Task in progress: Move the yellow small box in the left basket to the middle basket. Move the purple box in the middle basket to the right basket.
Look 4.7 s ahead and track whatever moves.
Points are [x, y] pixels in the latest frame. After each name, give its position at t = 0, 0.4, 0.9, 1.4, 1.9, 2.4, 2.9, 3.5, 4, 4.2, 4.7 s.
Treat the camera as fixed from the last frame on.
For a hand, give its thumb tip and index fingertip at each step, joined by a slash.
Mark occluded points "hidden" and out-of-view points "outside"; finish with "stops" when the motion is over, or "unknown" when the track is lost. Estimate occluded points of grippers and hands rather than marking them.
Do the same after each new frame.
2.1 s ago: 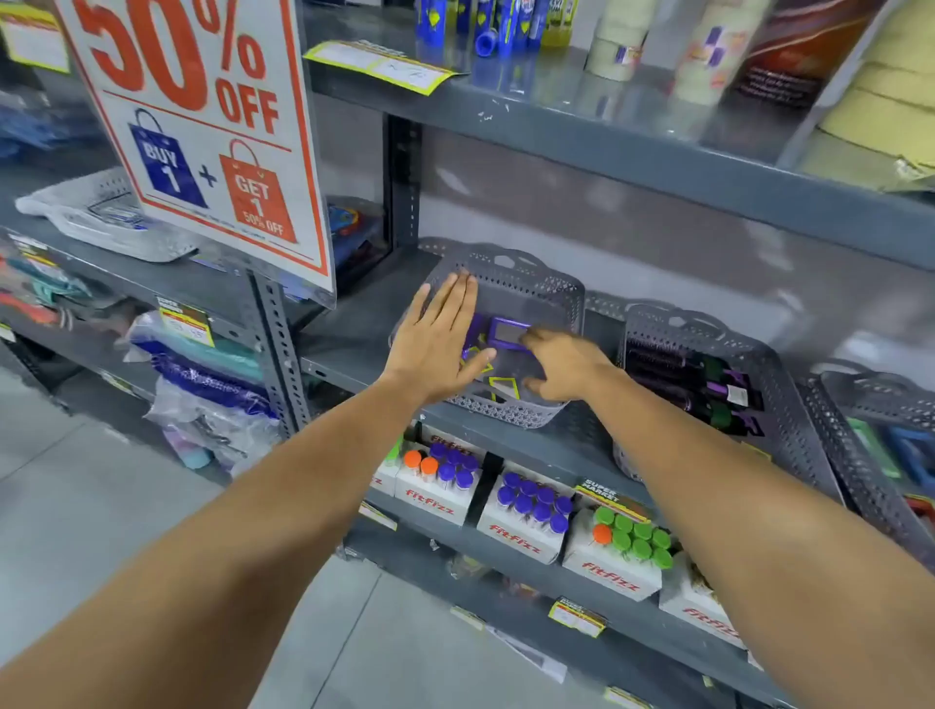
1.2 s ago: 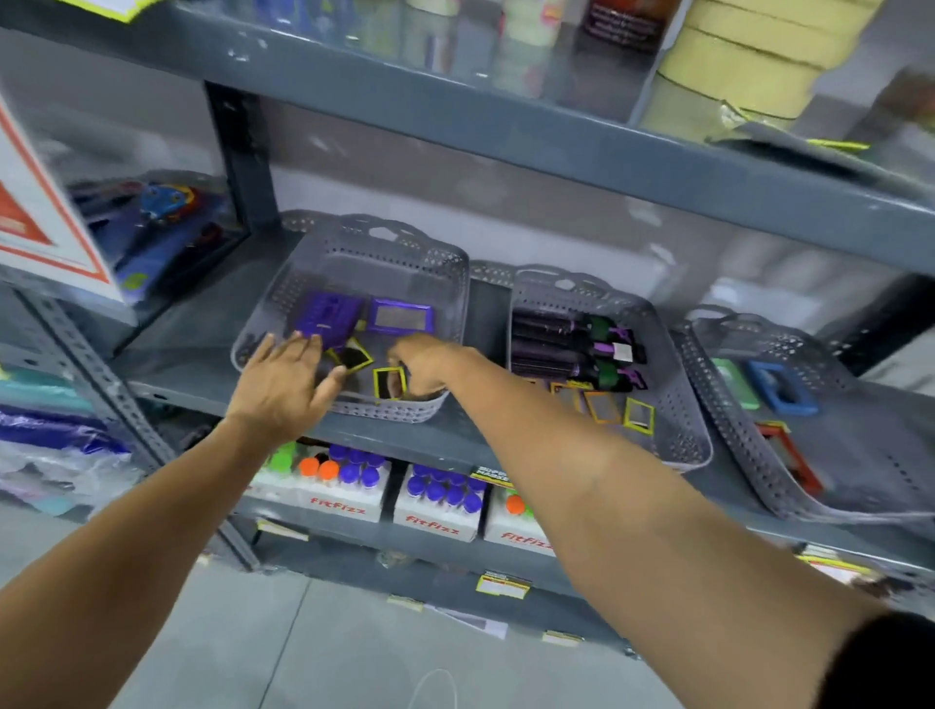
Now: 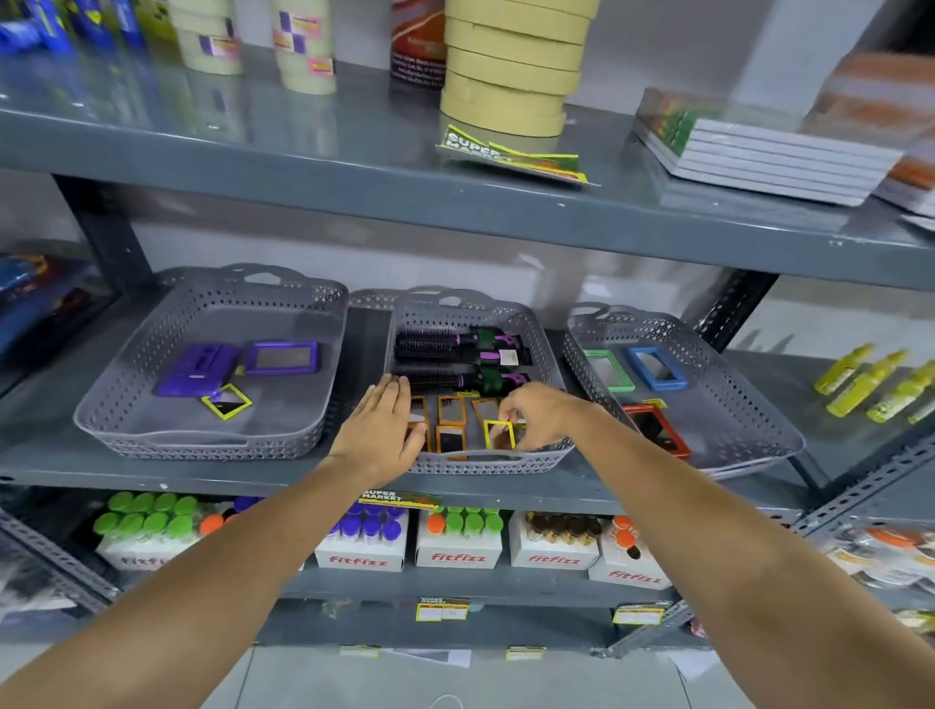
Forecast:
small yellow-framed box: [226, 401] [226, 401] [226, 401] [226, 401] [214, 399] [347, 322] [520, 413] [517, 436] [520, 442] [529, 442] [529, 442]
left hand: [421, 418]/[403, 375] [419, 423]/[400, 376] [348, 384]/[303, 346] [160, 395]/[123, 371] [145, 410]/[114, 387] [308, 379]/[279, 337] [434, 394]/[396, 352] [432, 397]/[392, 357] [429, 395]/[392, 354] [392, 385]/[354, 340] [198, 398]/[149, 366]
right hand: [520, 450]/[507, 424] [526, 439]/[501, 429] [435, 379]/[446, 364] [210, 386]/[248, 374] [197, 415]/[227, 394] [330, 332]/[363, 330] [518, 423]/[531, 415] [523, 449]/[530, 439] [530, 446]/[535, 436] [481, 396]/[504, 386] [264, 364]/[291, 342]

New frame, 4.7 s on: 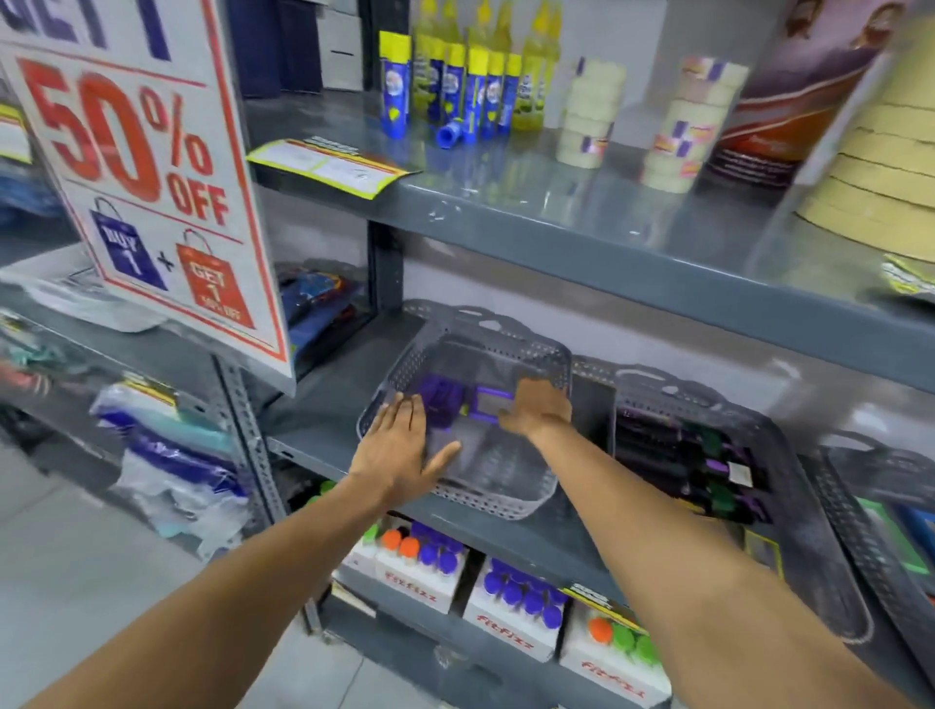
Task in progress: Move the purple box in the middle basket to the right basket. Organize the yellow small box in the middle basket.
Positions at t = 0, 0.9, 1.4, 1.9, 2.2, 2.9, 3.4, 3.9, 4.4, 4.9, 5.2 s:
purple-framed box: [494, 405] [520, 385] [898, 482] outside outside hidden hidden hidden hidden outside outside
purple-framed box: [441, 399] [441, 399] [441, 399] [441, 399] [441, 399] [441, 399] [441, 399] [425, 398] [447, 384] [626, 394] [856, 479]
left hand: [462, 443]/[415, 395] [475, 451]/[448, 395] [915, 638]/[826, 513] outside outside [851, 607]/[809, 568] [505, 453]/[470, 432] [413, 450]/[386, 458] [410, 447]/[391, 447] [606, 497]/[564, 481] [849, 605]/[771, 562]
right hand: [498, 415]/[521, 399] [522, 415]/[540, 379] [909, 517]/outside outside outside [900, 510]/[926, 515] [535, 400]/[555, 406] [406, 410]/[430, 397] [432, 406]/[451, 393] [647, 390]/[642, 395] [890, 484]/[882, 495]

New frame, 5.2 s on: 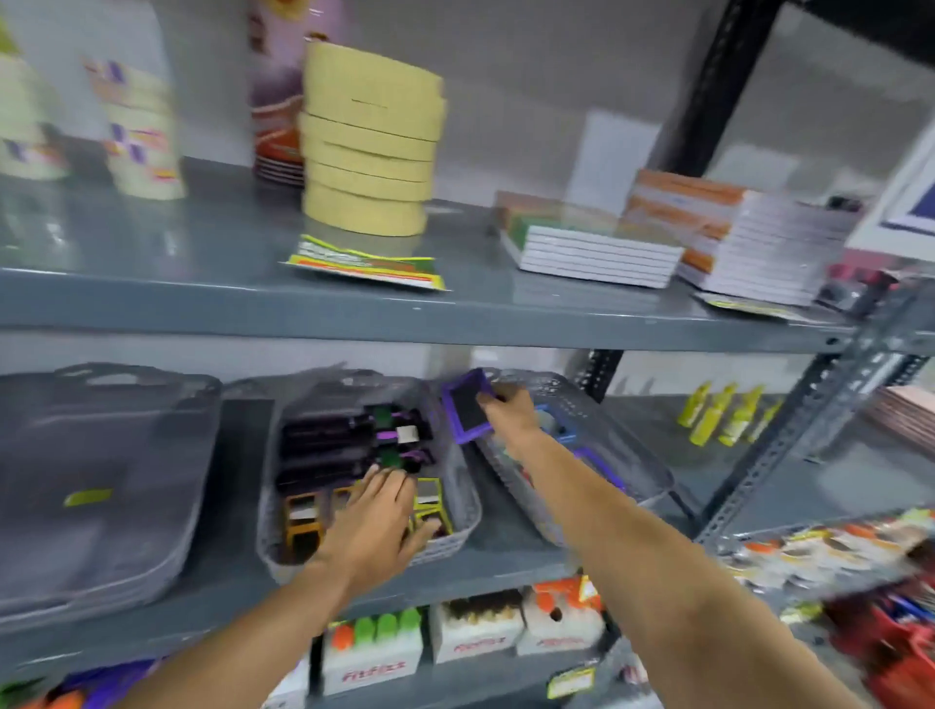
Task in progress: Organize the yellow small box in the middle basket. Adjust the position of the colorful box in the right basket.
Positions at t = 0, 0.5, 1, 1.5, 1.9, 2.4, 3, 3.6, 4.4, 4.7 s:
purple-framed box: [469, 405] [595, 441] [589, 467] [591, 472] [596, 471] [596, 480] stops
left hand: [440, 510]/[409, 502] [590, 529]/[560, 511] [592, 517]/[555, 515] [589, 520]/[550, 512] [586, 524]/[548, 516] [580, 523]/[542, 488] [538, 501]/[514, 463] [301, 477]/[288, 457] [254, 500]/[260, 498] [249, 499]/[259, 490]
right hand: [476, 401]/[477, 411] [609, 435]/[612, 430] [604, 457]/[607, 457] [584, 478]/[602, 456] [584, 460]/[602, 451] [658, 476]/[641, 463] [624, 463]/[619, 456] [463, 457]/[465, 457] [426, 480]/[428, 472] [431, 492]/[423, 486]

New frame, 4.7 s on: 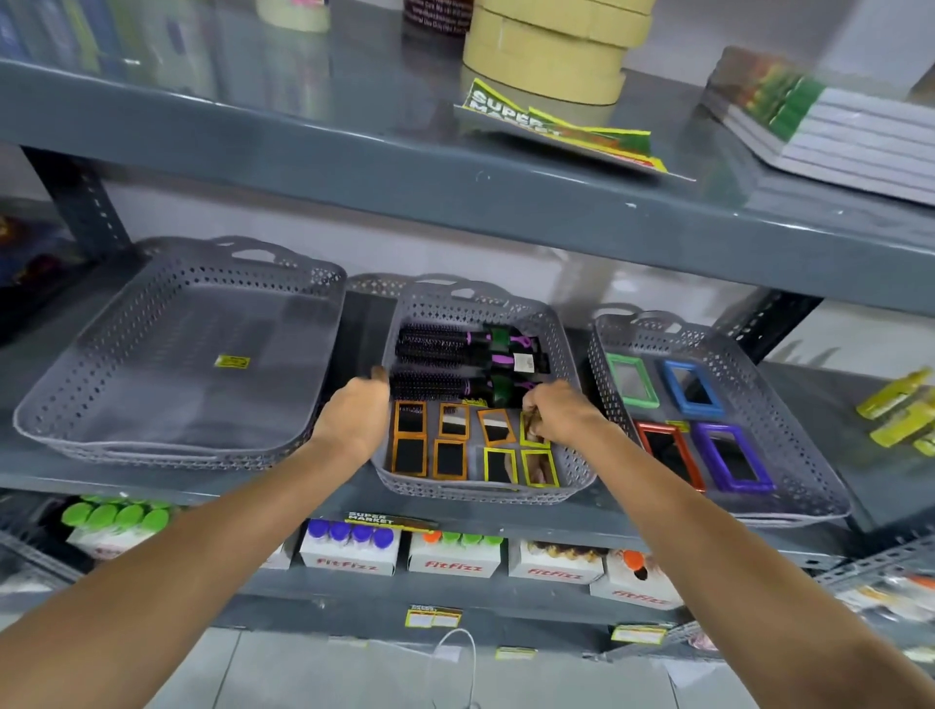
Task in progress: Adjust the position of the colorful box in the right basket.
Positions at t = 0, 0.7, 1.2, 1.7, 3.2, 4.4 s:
right hand: [538, 427]/[530, 418] [492, 431]/[494, 426] [490, 417]/[493, 407] [492, 478]/[495, 467] [482, 432]/[491, 427] [464, 415]/[460, 408]

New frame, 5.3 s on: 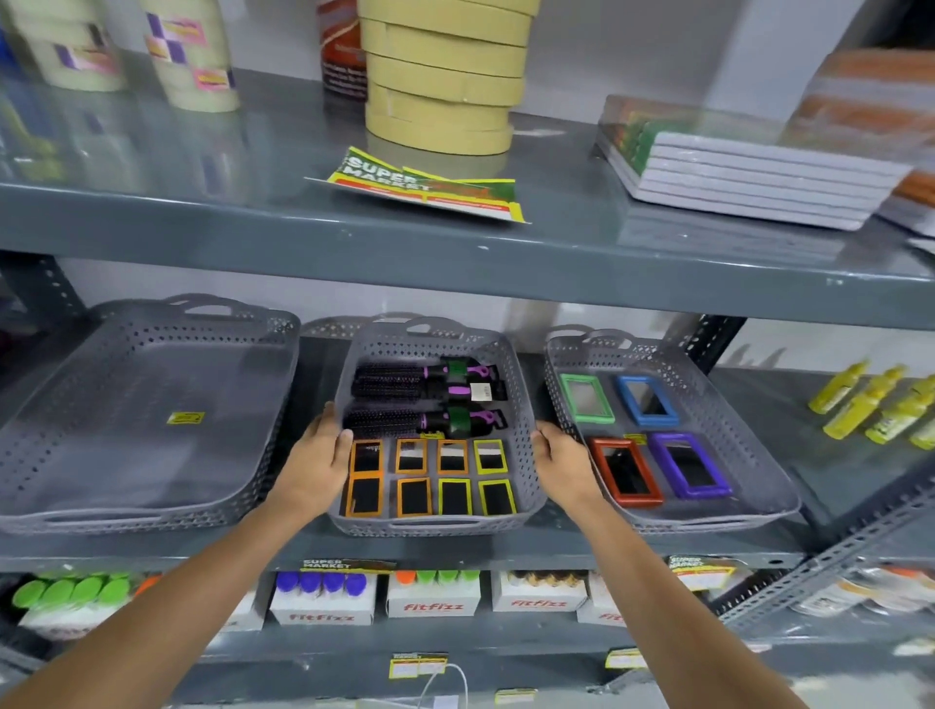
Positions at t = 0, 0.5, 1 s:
left hand: [349, 432]/[332, 405] [609, 450]/[568, 396] [623, 477]/[595, 429]
right hand: [539, 432]/[536, 422] [740, 442]/[744, 431] [762, 476]/[773, 455]

